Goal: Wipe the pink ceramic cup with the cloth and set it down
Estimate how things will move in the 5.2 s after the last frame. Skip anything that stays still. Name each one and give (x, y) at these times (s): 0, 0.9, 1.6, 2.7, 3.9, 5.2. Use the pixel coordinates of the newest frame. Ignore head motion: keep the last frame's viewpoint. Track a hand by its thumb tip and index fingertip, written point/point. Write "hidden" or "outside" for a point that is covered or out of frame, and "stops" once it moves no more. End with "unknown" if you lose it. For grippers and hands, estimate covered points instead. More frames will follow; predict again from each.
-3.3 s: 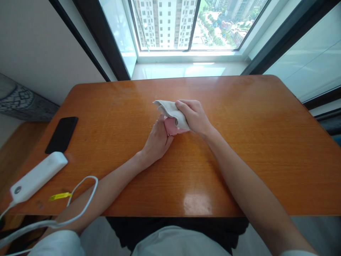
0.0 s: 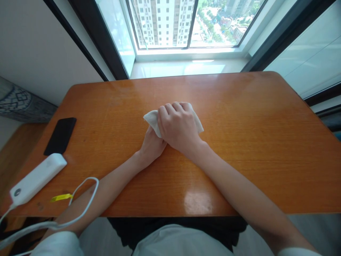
light grey cloth: (172, 118) (183, 108) (166, 121) (189, 107) (176, 112) (185, 108)
left hand: (170, 130)/(170, 125) (166, 131)/(164, 116) (178, 135)/(174, 131) (170, 132)/(169, 121) (165, 129)/(164, 120) (164, 127)/(162, 119)
right hand: (162, 114)/(161, 118) (182, 98)/(185, 111) (167, 114)/(169, 120) (185, 102)/(187, 110) (175, 101)/(181, 113) (183, 103)/(183, 111)

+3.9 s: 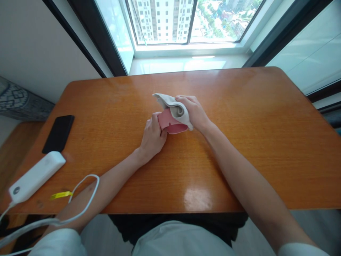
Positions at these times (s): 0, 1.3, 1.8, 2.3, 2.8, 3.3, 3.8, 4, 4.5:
pink ceramic cup: (172, 123) (173, 120) (171, 121) (170, 122) (175, 118) (174, 124) (173, 130) (173, 132) (172, 120)
light grey cloth: (175, 109) (185, 105) (182, 112) (169, 106) (179, 103) (162, 120) (158, 121) (164, 118) (185, 106)
left hand: (164, 126)/(163, 117) (163, 124)/(161, 116) (166, 125)/(166, 120) (162, 126)/(162, 117) (169, 127)/(167, 116) (177, 133)/(175, 126) (170, 131)/(173, 126) (174, 129)/(173, 126) (168, 126)/(161, 110)
right hand: (174, 97)/(180, 109) (183, 100)/(183, 107) (160, 111)/(158, 114) (171, 95)/(178, 108) (182, 94)/(188, 104) (164, 112)/(168, 119) (161, 112)/(164, 118) (165, 104)/(170, 118) (181, 95)/(182, 108)

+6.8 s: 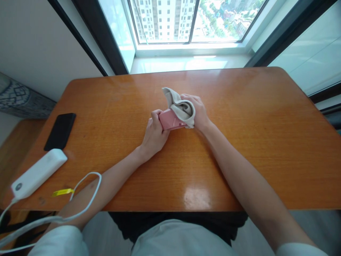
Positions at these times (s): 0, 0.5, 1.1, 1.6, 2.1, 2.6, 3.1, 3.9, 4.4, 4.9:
pink ceramic cup: (171, 120) (169, 120) (167, 119) (174, 121) (175, 124) (176, 127) (177, 131) hidden hidden (169, 119)
light grey cloth: (181, 108) (163, 117) (177, 110) (181, 106) (164, 122) (159, 123) (170, 115) (160, 120) (168, 116) (181, 109)
right hand: (178, 95)/(184, 107) (166, 104)/(168, 114) (179, 93)/(185, 108) (184, 92)/(189, 105) (167, 104)/(169, 112) (162, 107)/(165, 114) (170, 95)/(177, 109) (165, 104)/(163, 111) (169, 97)/(172, 111) (176, 99)/(173, 109)

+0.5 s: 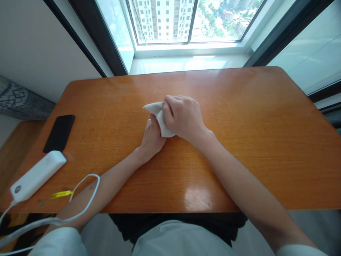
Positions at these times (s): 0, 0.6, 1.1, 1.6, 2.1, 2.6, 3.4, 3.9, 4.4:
pink ceramic cup: (168, 120) (166, 120) (173, 121) (174, 125) (175, 128) (176, 131) hidden hidden (168, 120)
light grey cloth: (162, 118) (176, 111) (179, 107) (163, 123) (158, 124) (169, 116) (159, 121) (167, 117) (180, 109)
right hand: (165, 104)/(166, 114) (177, 94)/(184, 109) (182, 93)/(188, 105) (166, 105)/(168, 113) (161, 108)/(163, 115) (168, 96)/(175, 109) (163, 105)/(162, 112) (168, 98)/(170, 112) (174, 99)/(172, 109)

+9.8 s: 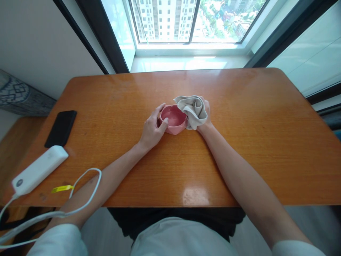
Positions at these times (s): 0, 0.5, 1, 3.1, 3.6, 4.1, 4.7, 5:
light grey cloth: (192, 111) (187, 128) (177, 157) (182, 186) (183, 188) (162, 188) (185, 173) (186, 173)
left hand: (168, 119)/(166, 105) (172, 133)/(181, 126) (152, 150)/(156, 145) (125, 227)/(140, 233) (137, 222)/(135, 230) (108, 179)/(105, 189) (132, 160)/(143, 153) (162, 219)/(170, 215)

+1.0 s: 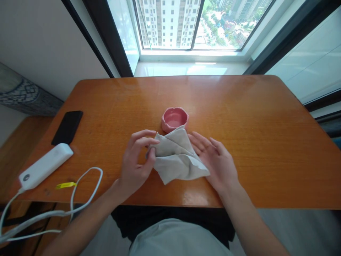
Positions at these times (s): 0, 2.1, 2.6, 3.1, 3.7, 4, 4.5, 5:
light grey cloth: (177, 156) (181, 186) (182, 188) (162, 186) (184, 174) (186, 174) (189, 178) (186, 179)
left hand: (153, 150)/(158, 145) (126, 223)/(140, 228) (137, 220)/(135, 227) (111, 176)/(108, 185) (133, 159)/(144, 153) (161, 218)/(169, 214) (169, 224)/(176, 217) (150, 209)/(151, 215)
right hand: (211, 138)/(196, 136) (255, 220)/(252, 219) (245, 219)/(242, 218) (198, 216)/(181, 211) (230, 215)/(220, 198) (246, 213)/(228, 201) (249, 211)/(240, 203) (239, 176)/(234, 178)

